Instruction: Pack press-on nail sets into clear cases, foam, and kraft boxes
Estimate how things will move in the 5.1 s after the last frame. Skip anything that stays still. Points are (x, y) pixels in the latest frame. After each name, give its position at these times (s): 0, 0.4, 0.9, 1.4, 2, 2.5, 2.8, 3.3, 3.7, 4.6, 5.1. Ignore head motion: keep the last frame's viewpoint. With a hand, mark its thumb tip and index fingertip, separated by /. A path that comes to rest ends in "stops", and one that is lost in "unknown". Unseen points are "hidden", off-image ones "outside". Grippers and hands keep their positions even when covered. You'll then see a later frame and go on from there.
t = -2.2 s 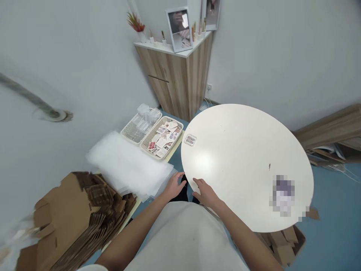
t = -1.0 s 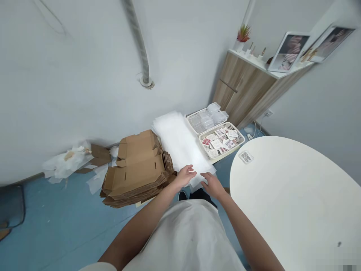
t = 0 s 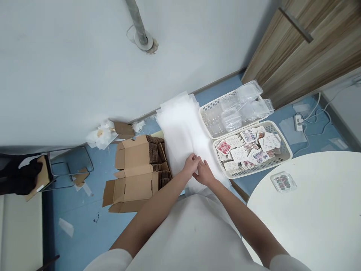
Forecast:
white foam sheet: (186, 139) (189, 143) (194, 154) (194, 157) (224, 181) (274, 236) (286, 248) (286, 242) (275, 238) (278, 234) (278, 234)
left hand: (200, 157)/(199, 157) (189, 155)/(191, 156) (186, 158)/(187, 158) (197, 176)/(193, 165) (212, 195)/(201, 177) (253, 235)/(257, 219) (269, 246)/(273, 231) (276, 244)/(279, 229) (273, 249)/(285, 247) (274, 256)/(281, 254) (270, 254)/(276, 249)
right hand: (194, 173)/(192, 157) (198, 166)/(200, 155) (205, 163)/(200, 159) (204, 170)/(204, 160) (244, 232)/(246, 215) outside outside outside outside/(281, 270) outside outside

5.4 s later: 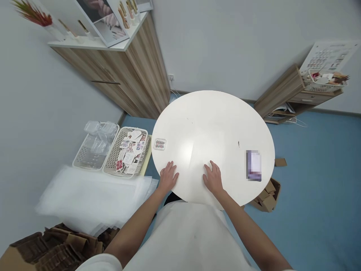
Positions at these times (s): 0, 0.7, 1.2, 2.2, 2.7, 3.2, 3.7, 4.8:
clear case of press-on nails: (160, 144) (161, 145) (187, 159) (207, 176) (206, 176) (207, 177) (207, 177) (203, 184)
white foam sheet: (192, 166) (192, 166) (192, 166) (192, 166) (192, 166) (192, 166) (192, 166) (201, 171)
left hand: (177, 174)/(177, 167) (156, 152)/(156, 146) (182, 168)/(183, 160) (201, 187)/(201, 178) (195, 192)/(198, 181) (202, 190)/(207, 179) (202, 179)/(206, 178) (199, 188)/(202, 185)
right hand: (205, 175)/(204, 166) (160, 158)/(165, 148) (188, 173)/(191, 163) (210, 192)/(208, 181) (211, 190)/(209, 191) (213, 187)/(210, 188) (214, 181)/(211, 180) (206, 192)/(203, 189)

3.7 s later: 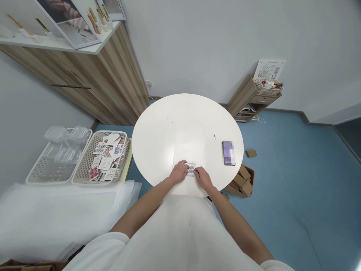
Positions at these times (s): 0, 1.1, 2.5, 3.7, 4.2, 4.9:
clear case of press-on nails: (191, 169) (187, 177) hidden hidden hidden hidden
white foam sheet: (189, 162) (186, 166) (187, 167) (184, 174) (186, 176) (184, 171)
left hand: (186, 172)/(190, 170) (184, 180)/(187, 178) (181, 176)/(184, 172) (179, 176)/(181, 174) (182, 190)/(185, 177) (178, 178)/(179, 174)
right hand: (197, 172)/(194, 171) (191, 184)/(188, 181) (198, 170)/(199, 162) (191, 175)/(189, 174) (188, 188)/(188, 179) (190, 175)/(189, 175)

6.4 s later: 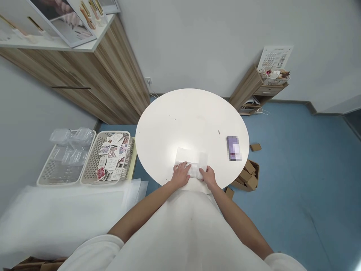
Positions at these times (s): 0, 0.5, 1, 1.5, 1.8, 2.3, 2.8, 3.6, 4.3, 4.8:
white foam sheet: (192, 165) (189, 167) (183, 167) (184, 166) (182, 164) (182, 165) (182, 163) (186, 170) (189, 169) (187, 168)
left hand: (189, 176)/(191, 166) (186, 180)/(187, 167) (177, 174)/(173, 172) (183, 174)/(176, 178) (187, 176)/(185, 181) (183, 180)/(186, 177) (181, 180)/(184, 168) (183, 181)/(186, 175) (184, 173)/(184, 166) (183, 173)/(179, 167)
right hand: (202, 169)/(202, 169) (196, 176)/(196, 168) (191, 177)/(191, 167) (189, 178)/(188, 169) (186, 181)/(185, 170) (185, 178)/(186, 171) (188, 181)/(182, 169) (187, 183)/(185, 176) (190, 164)/(189, 162) (192, 178)/(191, 171)

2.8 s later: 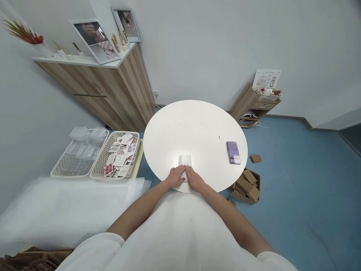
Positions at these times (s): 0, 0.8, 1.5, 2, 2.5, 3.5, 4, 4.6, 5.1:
white foam sheet: (185, 164) (188, 170) (191, 170) (190, 169) (190, 169) (154, 146) stops
left hand: (184, 179)/(187, 168) (185, 179)/(188, 175) (186, 172)/(186, 166) (185, 173)/(182, 167) (188, 175)/(183, 169) (152, 157)/(149, 150) (154, 163)/(149, 156) (154, 193)/(152, 188) outside
right hand: (190, 180)/(185, 169) (189, 182)/(187, 176) (193, 164)/(191, 163) (194, 177)/(193, 171) (194, 178)/(195, 170) (152, 155)/(157, 147) (158, 164)/(161, 155) (161, 187)/(159, 185) (84, 255)/(87, 248)

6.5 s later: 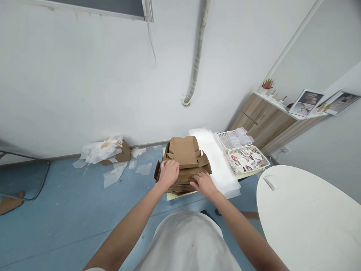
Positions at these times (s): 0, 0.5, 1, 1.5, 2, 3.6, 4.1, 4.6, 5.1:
kraft cardboard box blank: (183, 153) (186, 156) (196, 164) (244, 176) (305, 227) (299, 240) (299, 236) (292, 233) (284, 230)
left hand: (178, 167)/(181, 168) (183, 177)/(188, 176) (187, 180)/(181, 169) (231, 192)/(225, 180) (276, 216)/(278, 206) (277, 239)/(293, 232) (285, 235)/(304, 224) (276, 234)/(295, 228) (260, 213)/(266, 197)
right hand: (191, 182)/(191, 179) (212, 165)/(214, 159) (223, 168)/(219, 160) (287, 204)/(283, 191) outside (347, 267)/(335, 264) (338, 268)/outside (304, 255)/(323, 256) (282, 257)/(305, 248)

